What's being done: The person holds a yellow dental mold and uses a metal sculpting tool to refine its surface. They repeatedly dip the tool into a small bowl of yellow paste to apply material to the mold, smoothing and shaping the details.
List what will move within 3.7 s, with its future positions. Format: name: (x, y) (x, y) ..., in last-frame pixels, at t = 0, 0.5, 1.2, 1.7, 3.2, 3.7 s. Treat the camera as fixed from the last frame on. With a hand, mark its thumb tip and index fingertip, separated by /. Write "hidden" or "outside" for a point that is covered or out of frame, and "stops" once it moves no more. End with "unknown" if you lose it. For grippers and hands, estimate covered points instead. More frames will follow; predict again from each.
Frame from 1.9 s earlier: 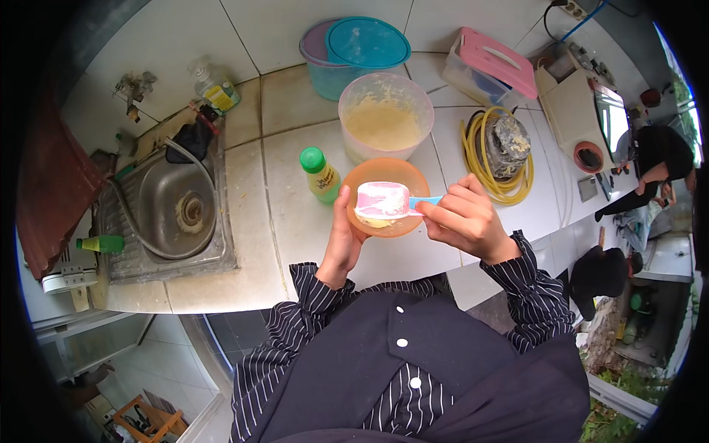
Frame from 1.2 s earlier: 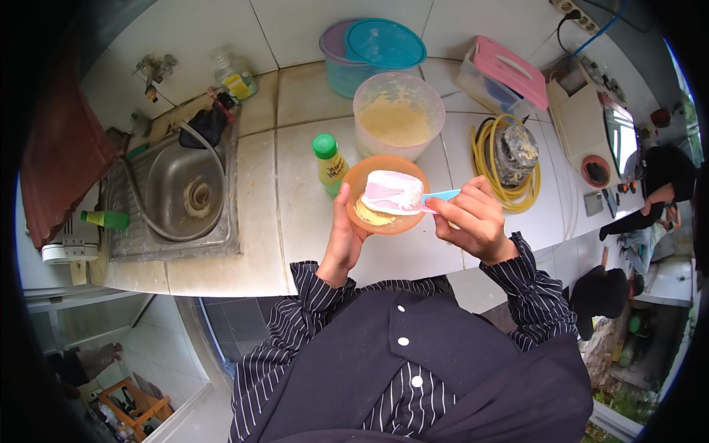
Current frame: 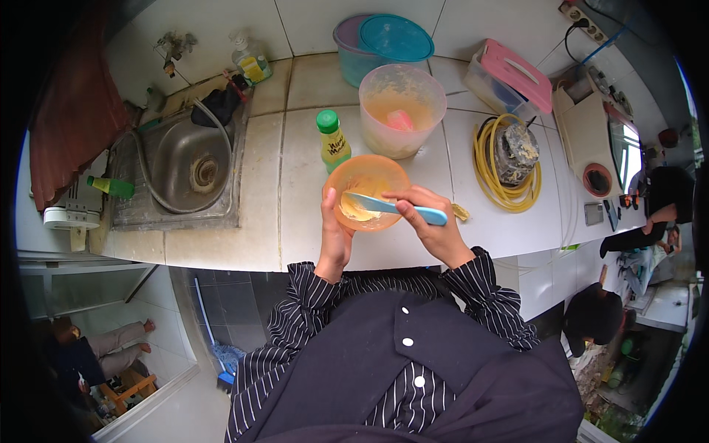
orange mixing bowl: (368, 193) (370, 206) (373, 214) (370, 211) (348, 213) (329, 213)
light blue spatula: (397, 207) (404, 245) (409, 245) (417, 233) (393, 241) (360, 246)
left hand: (328, 188)/(347, 175) (335, 207)/(347, 188) (339, 219)/(344, 196) (329, 214)/(348, 193) (307, 221)/(325, 200) (291, 221)/(309, 200)
right hand: (400, 206)/(396, 193) (401, 245)/(397, 234) (402, 245)/(401, 236) (411, 230)/(410, 225) (387, 236)/(387, 233) (352, 249)/(349, 243)

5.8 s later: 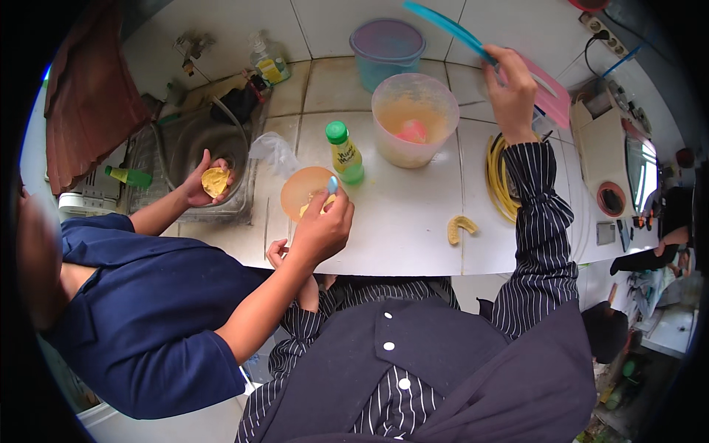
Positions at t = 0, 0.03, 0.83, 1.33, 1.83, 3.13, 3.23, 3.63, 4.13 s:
teal round lid: (452, 31) (446, 45) (423, 102) stops
yellow U-shaped dental mold: (461, 227) (461, 227) (456, 224) (420, 244) (343, 269) (314, 303) (334, 300) (371, 287) (366, 275)
metal sculpting tool: (266, 230) (266, 230) (266, 230) (266, 230) (266, 230) (331, 261) (355, 251) (393, 229) (423, 217)
left hand: (330, 211)/(329, 204) (329, 209)/(328, 203) (415, 275)/(410, 273) (383, 236)/(413, 237) (330, 253)/(354, 248) (302, 290)/(319, 282) (327, 285)/(347, 276) (374, 264)/(383, 278) (368, 252)/(381, 266)
right hand: (479, 64)/(480, 52) (477, 78)/(475, 65) (449, 238)/(470, 203) (418, 265)/(434, 218) (392, 261)/(391, 245) (334, 247)/(332, 243) (363, 230)/(361, 227) (391, 236)/(386, 217) (425, 212)/(416, 206)

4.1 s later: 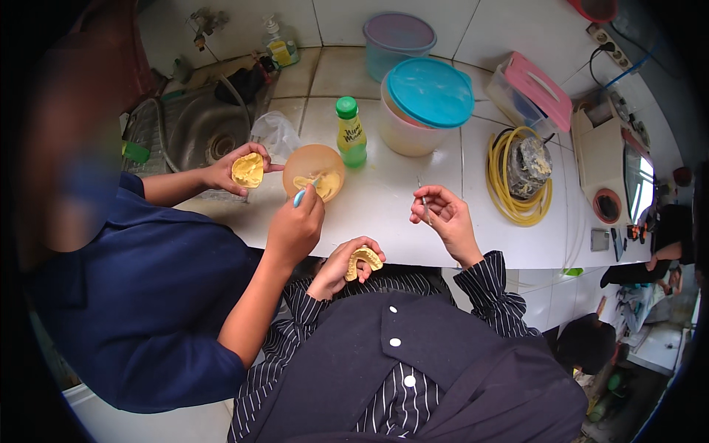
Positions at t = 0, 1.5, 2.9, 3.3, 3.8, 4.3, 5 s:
yellow U-shaped dental mold: (362, 261) (337, 245) (442, 278) (424, 284) (420, 292) (417, 297) (425, 306)
metal sculpting tool: (424, 204) (392, 173) (531, 277) (528, 293) (495, 317) (491, 313) (502, 322)
left hand: (366, 238)/(378, 253) (324, 232)/(345, 225) (416, 254)/(472, 233) (380, 248)/(444, 253) (362, 265)/(436, 270) (360, 268)/(435, 275) (370, 295)/(444, 283)
right hand: (428, 196)/(419, 192) (413, 167)/(400, 168) (532, 279)/(531, 267) (527, 296)/(528, 283) (490, 314)/(495, 307) (485, 311)/(487, 304) (481, 321)/(488, 314)

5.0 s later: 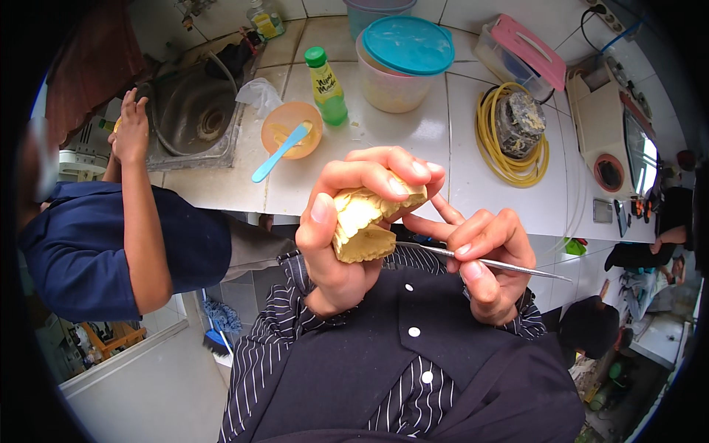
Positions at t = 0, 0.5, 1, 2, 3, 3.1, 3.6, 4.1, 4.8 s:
yellow U-shaped dental mold: (369, 220) (356, 223) (338, 218) (326, 233) (181, 279) (177, 274) (191, 210) (252, 171) (350, 143)
metal sculpting tool: (482, 260) (452, 292) (447, 282) (440, 287) (329, 118) (319, 121) (325, 122) (357, 118) (464, 202)
left hand: (300, 203)/(392, 192) (290, 232)/(365, 187) (273, 234)/(335, 191) (261, 267)/(342, 215) (155, 307)/(151, 280) (151, 301)/(147, 273) (156, 232)/(162, 196) (225, 169)/(240, 141) (302, 103)/(381, 83)
right hand: (459, 264)/(466, 253) (428, 282)/(435, 277) (428, 273)/(434, 271) (426, 274)/(419, 279) (319, 129)/(323, 127) (317, 128)/(321, 125) (319, 128)/(323, 127) (359, 116)/(349, 118) (443, 211)/(447, 197)

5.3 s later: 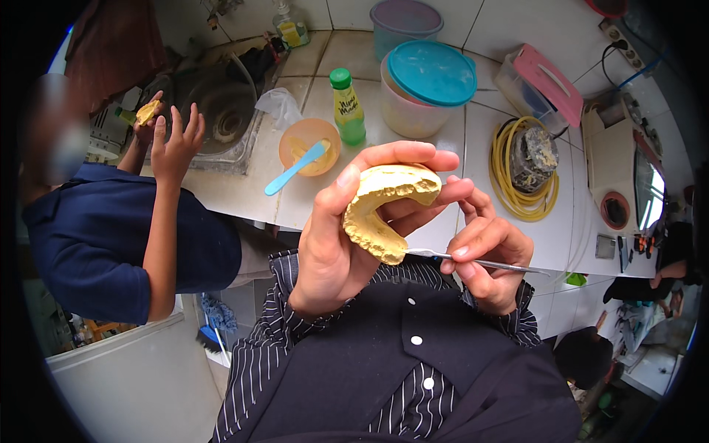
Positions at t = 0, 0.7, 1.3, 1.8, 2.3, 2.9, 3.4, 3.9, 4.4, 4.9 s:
yellow U-shaped dental mold: (383, 207) (375, 219) (369, 224) (366, 234) (357, 239) (341, 246) (334, 244) (337, 242) (344, 241) hidden
metal sculpting tool: (476, 261) (471, 266) (475, 268) (475, 276) (471, 280) (457, 282) (451, 279) (453, 276) (459, 276) (462, 275)
left hand: (340, 159)/(424, 145) (325, 171)/(413, 155) (319, 177)/(408, 156) (307, 193)/(403, 167) (303, 205)/(396, 177) (281, 211)/(380, 177) (275, 210)/(374, 178) (276, 206)/(374, 174) (278, 204)/(378, 175) unknown
right hand: (457, 265)/(457, 258) (450, 269)/(449, 266) (453, 272)/(455, 267) (451, 279)/(449, 276) (447, 282)/(445, 277) (434, 284)/(430, 279) (432, 282)/(427, 279) (433, 281)/(430, 276) (437, 281)/(434, 277) (439, 281)/(437, 275)

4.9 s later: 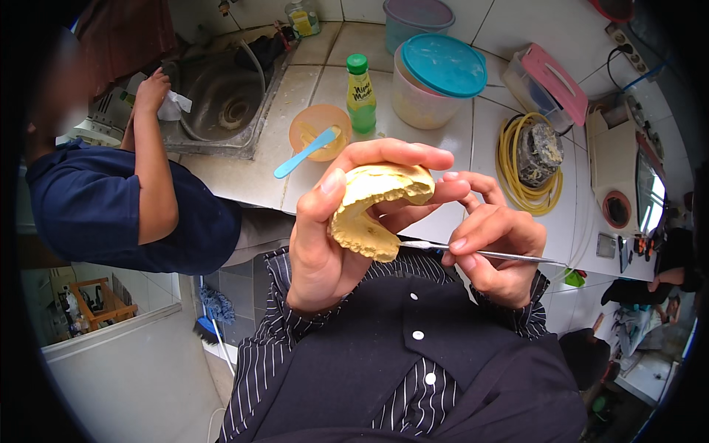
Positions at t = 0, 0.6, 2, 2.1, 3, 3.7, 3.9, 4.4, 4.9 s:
yellow U-shaped dental mold: hidden hidden (248, 178) (249, 178) (298, 179) (300, 202) (299, 203) (293, 201) (289, 197)
metal sculpting tool: (482, 254) (479, 262) (355, 127) (356, 127) (414, 213) (427, 231) (427, 236) (427, 239) (423, 232)
right hand: (457, 260)/(459, 252) (455, 268)/(456, 260) (340, 138)/(351, 140) (341, 137)/(350, 140) (402, 217)/(413, 207) (420, 237)/(428, 225) (419, 242)/(427, 231) (417, 241)/(424, 232) (412, 237)/(424, 226)

